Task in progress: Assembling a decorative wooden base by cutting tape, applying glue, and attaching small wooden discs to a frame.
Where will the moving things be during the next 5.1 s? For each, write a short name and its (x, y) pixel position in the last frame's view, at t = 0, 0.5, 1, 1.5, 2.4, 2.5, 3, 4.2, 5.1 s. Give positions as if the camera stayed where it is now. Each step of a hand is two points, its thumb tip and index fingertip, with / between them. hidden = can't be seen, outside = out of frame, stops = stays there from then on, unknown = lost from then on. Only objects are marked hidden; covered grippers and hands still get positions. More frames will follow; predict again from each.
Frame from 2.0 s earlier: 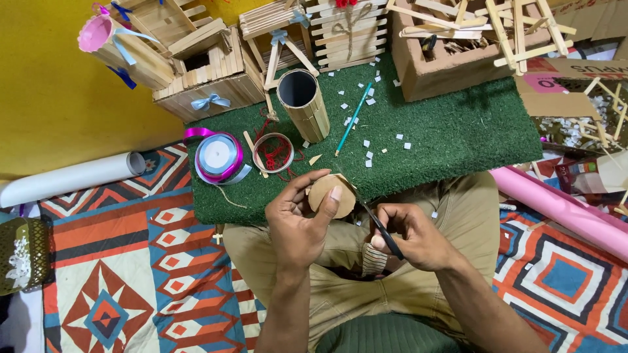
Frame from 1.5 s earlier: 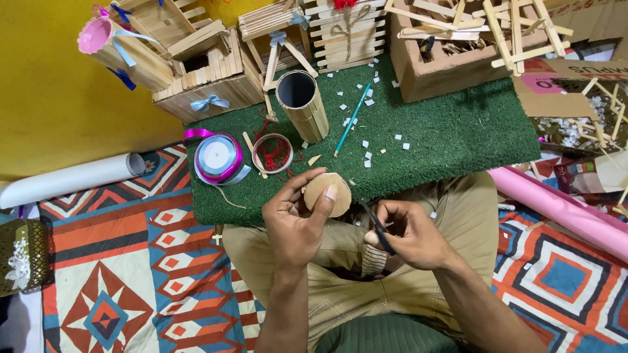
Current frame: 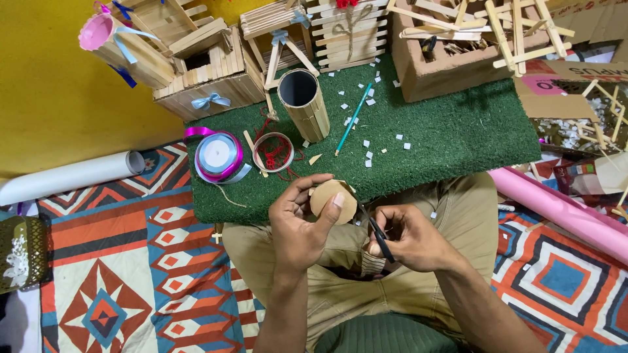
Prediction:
right hand: (363, 252)/(381, 245) (358, 250)/(377, 246) (375, 251)/(380, 240) (366, 247)/(379, 240) (370, 247)/(372, 235) (370, 247)/(371, 236) (362, 249)/(374, 240) (367, 246)/(367, 240) (366, 248)/(367, 238)

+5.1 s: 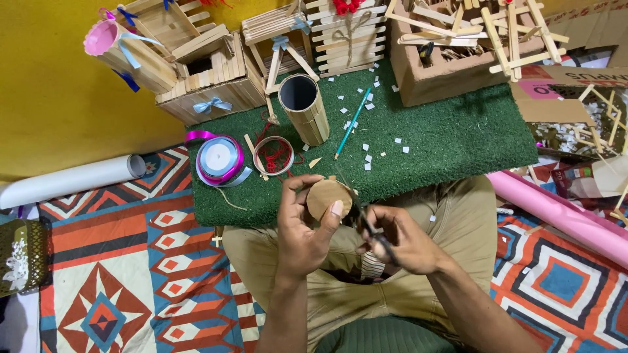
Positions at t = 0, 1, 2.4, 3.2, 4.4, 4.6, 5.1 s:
round wooden disc with cardboard backing: (329, 200) (316, 199) (322, 205) stops
black-handled scissors: (367, 223) (385, 201) (365, 222) (370, 209) (371, 215) (371, 220) (366, 221)
left hand: (340, 207)/(322, 181) (326, 206)/(302, 177) (332, 213)/(314, 184) (333, 212)/(315, 185) (327, 212)/(317, 179) (330, 210)/(323, 178) (330, 208)/(322, 183)
right hand: (365, 249)/(366, 240) (370, 226)/(384, 226) (362, 254)/(370, 243) (368, 230)/(370, 223) (368, 238)/(367, 229) (368, 244)/(370, 233) (365, 248)/(374, 237)

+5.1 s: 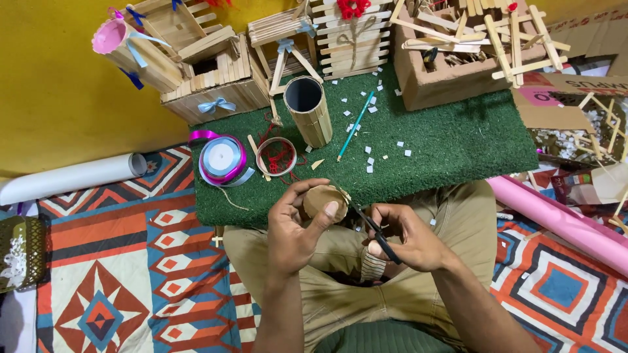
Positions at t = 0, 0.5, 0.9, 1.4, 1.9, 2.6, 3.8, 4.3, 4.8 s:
round wooden disc with cardboard backing: (325, 204) (322, 206) (322, 207) (322, 207) (320, 207) (324, 202) (327, 203) (318, 197) (312, 199)
black-handled scissors: (369, 222) (367, 223) (364, 224) (362, 220) (361, 222) (370, 222) (363, 217) (377, 211) (377, 202)
left hand: (334, 207)/(327, 182) (335, 209)/(323, 186) (334, 207)/(321, 186) (334, 207)/(320, 186) (332, 206)/(320, 186) (335, 209)/(325, 174) (339, 209)/(325, 185) (330, 202)/(320, 175) (331, 202)/(314, 193)
right hand: (368, 249)/(376, 238) (367, 248)/(377, 241) (363, 249)/(375, 245) (362, 249)/(378, 246) (359, 250)/(378, 246) (367, 245)/(370, 237) (357, 242)/(375, 241) (365, 230)/(377, 225) (366, 229)/(380, 219)

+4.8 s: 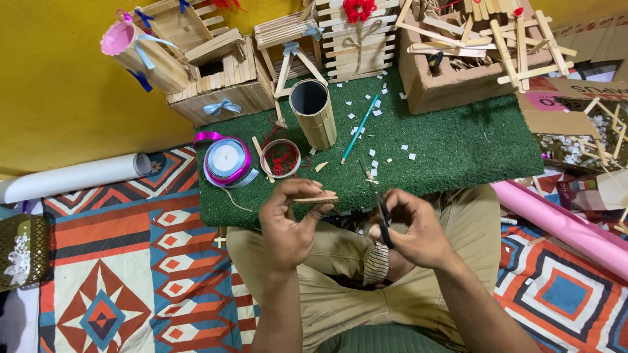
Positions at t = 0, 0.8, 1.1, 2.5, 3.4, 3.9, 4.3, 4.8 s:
round wooden disc with cardboard backing: (316, 200) (326, 209) (337, 210) (344, 173) stops
black-handled scissors: (380, 204) (433, 133) (433, 129) (421, 132) stops
small wooden stick offcut: (321, 167) (321, 167) (321, 167) (321, 167) (321, 167) (319, 167) (348, 171) (353, 172)
left hand: (334, 203)/(317, 194) (335, 219)/(333, 222) (335, 214)/(340, 216) (340, 187)/(337, 162) (300, 176)/(293, 161) (318, 169)/(316, 167) (341, 173)/(350, 168) (355, 189)/(344, 158)
right hand: (369, 231)/(383, 221) (446, 153)/(462, 147) (451, 158)/(460, 151) (365, 175)/(362, 160) (381, 171)/(382, 161) (388, 177)/(387, 168) (364, 174)/(360, 167) (374, 172)/(367, 171)

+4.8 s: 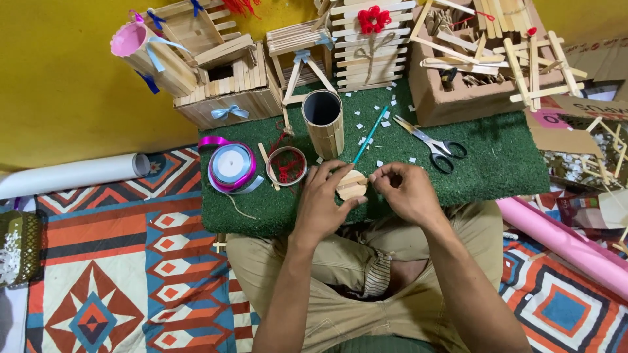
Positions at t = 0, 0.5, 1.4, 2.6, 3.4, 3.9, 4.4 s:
black-handled scissors: (432, 144) (432, 144) (432, 144) (432, 144) (432, 144) (432, 146) (440, 158)
small wooden stick offcut: (361, 181) (363, 182) (362, 182) (367, 174) (358, 218) (343, 208) (340, 213)
left hand: (364, 199)/(352, 167) (359, 197)/(348, 164) (358, 200)/(349, 189) (363, 206)/(347, 183) (363, 220)/(361, 214) (345, 215)/(343, 203) (336, 220)/(330, 212)
right hand: (381, 183)/(374, 181) (378, 183)/(376, 182) (376, 182)/(377, 181) (379, 176)/(380, 176) (368, 222)/(367, 224) (437, 168)/(450, 160) (454, 181)/(468, 173)

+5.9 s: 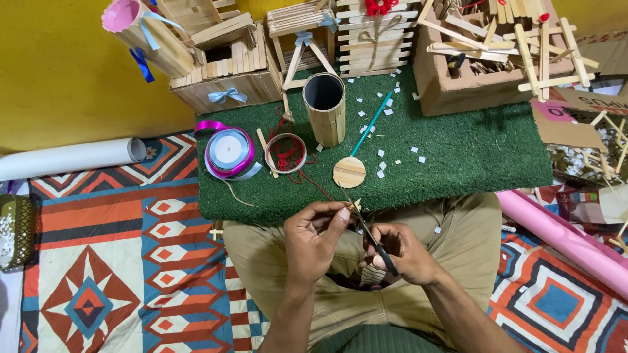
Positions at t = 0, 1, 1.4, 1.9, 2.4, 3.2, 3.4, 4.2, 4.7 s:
black-handled scissors: (368, 233) (363, 232) (379, 227) (405, 204) (400, 210) (398, 210) (398, 211) (393, 153) (373, 146)
small wooden stick offcut: (353, 205) (352, 206) (348, 195) (353, 170) (360, 172) stops
left hand: (347, 212)/(345, 206) (345, 213)/(340, 205) (341, 202)/(345, 190) (343, 171)/(345, 168) (353, 171)/(351, 171) (355, 172)/(354, 170) (354, 171)/(353, 171) (353, 171)/(351, 163) (355, 171)/(352, 163)
right hand: (372, 265)/(376, 257) (365, 267)/(373, 260) (375, 249)/(376, 243) (397, 228)/(399, 230) (390, 232)/(392, 235) (391, 231)/(396, 235) (391, 231)/(395, 233) (384, 175)/(403, 166) (382, 174)/(395, 158)

